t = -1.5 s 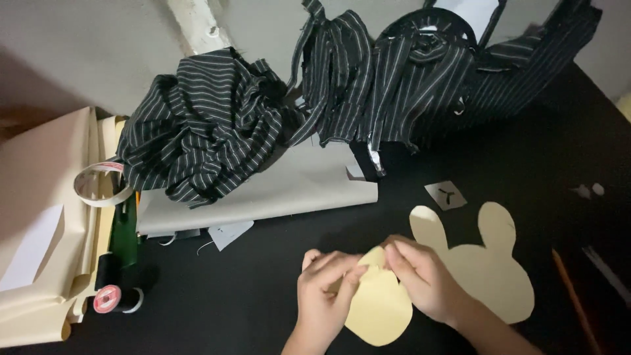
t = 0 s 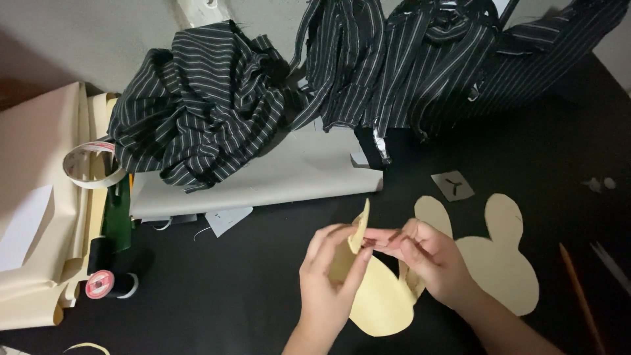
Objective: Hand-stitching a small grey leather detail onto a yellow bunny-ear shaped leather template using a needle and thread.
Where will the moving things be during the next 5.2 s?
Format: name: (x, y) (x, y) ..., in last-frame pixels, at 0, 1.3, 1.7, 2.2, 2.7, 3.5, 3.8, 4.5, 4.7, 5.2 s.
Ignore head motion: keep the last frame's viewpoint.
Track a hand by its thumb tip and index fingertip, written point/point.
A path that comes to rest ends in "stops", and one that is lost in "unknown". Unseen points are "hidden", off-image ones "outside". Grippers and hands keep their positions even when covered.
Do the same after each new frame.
yellow bunny cutout with stitched ears: (379, 294) (371, 294) (371, 295) (373, 295) (351, 251) (346, 249) (347, 249) (349, 244) (350, 247) (367, 269)
sewing needle with black thread: hidden (386, 231) (370, 249) (370, 249) hidden hidden hidden hidden hidden (377, 260)
left hand: (368, 250)/(359, 230) (358, 246)/(364, 241) (367, 253)/(365, 239) (367, 254)/(364, 245) (370, 268)/(372, 259) (371, 271)/(381, 261) (366, 264)/(375, 260) (360, 261)/(364, 254) (361, 258)/(361, 255) (366, 260)/(365, 253)
right hand: (402, 244)/(395, 255) (396, 245)/(378, 255) (383, 262)/(374, 275) (382, 260)/(374, 274) (385, 265)/(387, 287) (391, 266)/(380, 264) (389, 264)/(392, 280) (385, 267)/(373, 258) (385, 266)/(377, 267) (386, 263)/(380, 267)

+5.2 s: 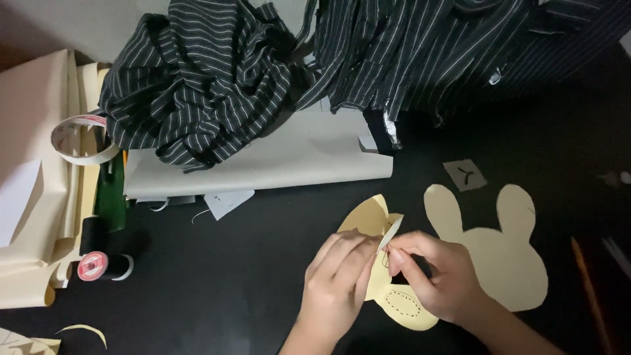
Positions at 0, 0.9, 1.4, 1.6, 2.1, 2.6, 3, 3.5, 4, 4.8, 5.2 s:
yellow bunny cutout with stitched ears: (378, 260) (378, 267) (369, 282) stops
sewing needle with black thread: (385, 250) hidden hidden hidden hidden hidden hidden hidden hidden (371, 235) (368, 238)
left hand: (377, 251)/(376, 244) (375, 244)/(376, 229) (371, 239)/(365, 245) (372, 239)/(360, 255) (372, 238)/(359, 254) (372, 238)/(361, 256) (373, 238)/(365, 253) (368, 236)/(350, 257) (368, 235)/(354, 254) (367, 237)/(355, 255) (365, 237)/(350, 257)
right hand: (395, 254)/(388, 258) (390, 255)/(380, 246) (379, 244)/(382, 245) (379, 244)/(382, 242) (383, 243)/(403, 249) (381, 245)/(388, 247) (385, 244)/(406, 251) (383, 243)/(389, 246) (404, 244)/(399, 210) (378, 240)/(376, 237) (381, 239)/(374, 237)

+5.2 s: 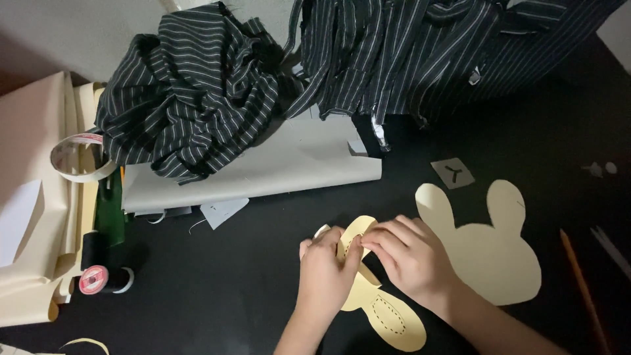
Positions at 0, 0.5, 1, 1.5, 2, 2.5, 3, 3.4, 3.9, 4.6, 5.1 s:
small grey leather patch with Y mark: (453, 173) (453, 173) (453, 173) (453, 173) (453, 173) (456, 168) (374, 233) (372, 229) (384, 232) (373, 238) (377, 242)
sewing needle with black thread: (359, 239) (361, 237) (358, 238) (367, 235) (371, 227) (384, 235) (380, 234) (377, 234) (373, 233) hidden hidden
left hand: (358, 238)/(344, 258) (358, 241)/(345, 258) (358, 242)/(350, 250) (364, 239)/(353, 251) (361, 234)/(358, 247) (374, 241)/(370, 247) (361, 238)/(363, 236) (366, 237)/(367, 240) (365, 234)/(364, 236) (363, 238)/(365, 241) (371, 239)/(370, 242)
right hand: (371, 239)/(365, 238) (373, 237)/(367, 239) (366, 237)/(365, 236) (375, 231)/(377, 237) (466, 179)/(469, 164) (457, 184)/(457, 179) (377, 250)/(382, 241) (375, 244)/(376, 225) (379, 238)/(379, 230) (380, 239)/(375, 223) (373, 247)/(369, 228)

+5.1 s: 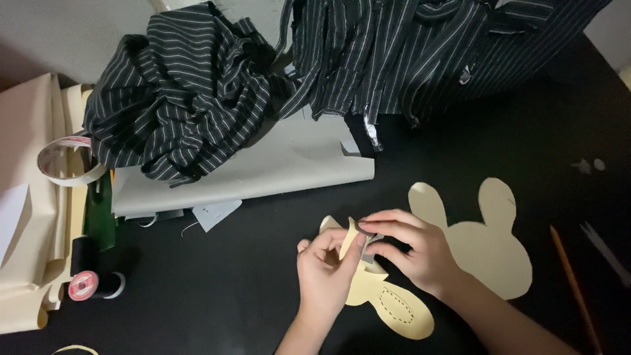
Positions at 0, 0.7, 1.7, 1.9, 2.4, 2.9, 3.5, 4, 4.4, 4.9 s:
yellow bunny cutout with stitched ears: (365, 281) (364, 280) (373, 288) (380, 288) (376, 292) (375, 293) (367, 281) (363, 273) stops
small grey leather patch with Y mark: (370, 242) (375, 242) (381, 268) (396, 234) (393, 227) (389, 235) (451, 226) (458, 231) (440, 175) (436, 179)
sewing needle with black thread: hidden hidden hidden (381, 236) (377, 235) (375, 237) (419, 221) (394, 221) (375, 221) (363, 230)
left hand: (364, 239)/(363, 242) (362, 238)/(363, 237) (373, 246)/(368, 268) (373, 245)/(360, 271) (368, 242)/(339, 280) (367, 246)/(343, 282) (356, 236)/(344, 269) (342, 232)/(340, 249) (330, 226)/(340, 230) (343, 232)/(348, 241)
right hand: (366, 247)/(362, 228) (369, 250)/(362, 228) (382, 246)/(381, 255) (383, 238)/(392, 239) (383, 236)/(390, 235) (383, 240)/(397, 250) (430, 224)/(439, 219) (441, 229)/(450, 215) (436, 190)/(445, 170) (376, 244)/(370, 246)

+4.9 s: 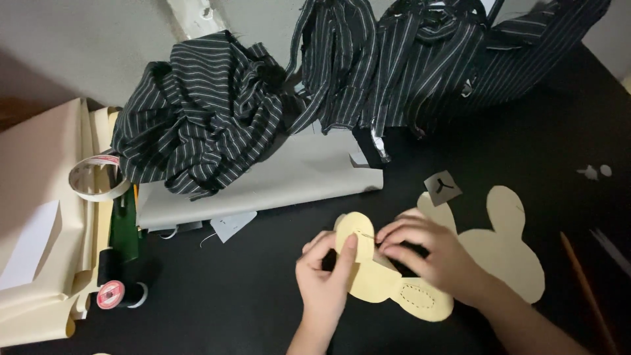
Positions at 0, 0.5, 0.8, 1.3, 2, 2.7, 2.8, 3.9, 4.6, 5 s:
yellow bunny cutout with stitched ears: (373, 275) (373, 266) (381, 272) (382, 272) (376, 268) (377, 269) (377, 269) (369, 250) stops
sewing needle with black thread: (373, 237) (387, 236) (396, 235) (411, 234) (375, 247) (377, 245) (378, 245) hidden hidden hidden
left hand: (354, 238)/(359, 247) (341, 238)/(338, 267) (361, 245)/(371, 247) (368, 247)/(368, 243) (364, 246)/(363, 242) (367, 248)/(364, 243) (368, 248)/(366, 242) (364, 250)/(373, 240) (364, 254)/(373, 244) (366, 251)/(376, 238)
right hand: (385, 250)/(380, 252) (436, 203)/(428, 203) (448, 201)/(437, 197) (417, 230)/(418, 242) (384, 258)/(378, 254) (385, 259)/(382, 253) (385, 257)/(382, 254) (382, 239)/(374, 233) (383, 247)/(376, 231) (385, 243)/(381, 232)

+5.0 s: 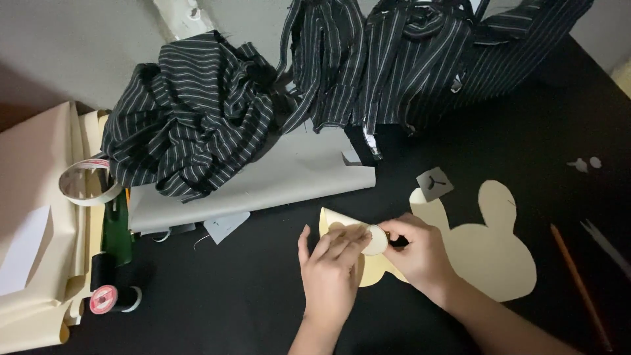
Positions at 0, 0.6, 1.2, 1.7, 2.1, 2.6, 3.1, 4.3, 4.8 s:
yellow bunny cutout with stitched ears: (365, 248) (366, 250) (373, 251) (374, 251) (369, 255) (374, 259) (372, 252) stops
small grey leather patch with Y mark: (435, 183) (435, 183) (435, 183) (410, 188) (377, 233) (380, 231) (378, 216) (372, 229) (373, 232)
sewing needle with black thread: hidden hidden (375, 226) (382, 230) (383, 241) (384, 251) hidden hidden hidden
left hand: (359, 249)/(369, 236) (356, 251)/(367, 236) (359, 246)/(373, 234) (352, 250)/(373, 241) (361, 247)/(373, 248) (361, 252)/(380, 253) (352, 247)/(372, 245) (358, 248)/(375, 246) (362, 249)/(377, 249)
right hand: (379, 241)/(374, 230) (375, 245)/(372, 231) (413, 217)/(404, 206) (416, 208)/(415, 193) (381, 245)/(379, 243) (382, 242)/(386, 248) (390, 237)/(387, 216) (382, 241)/(376, 231) (382, 247)/(381, 249)

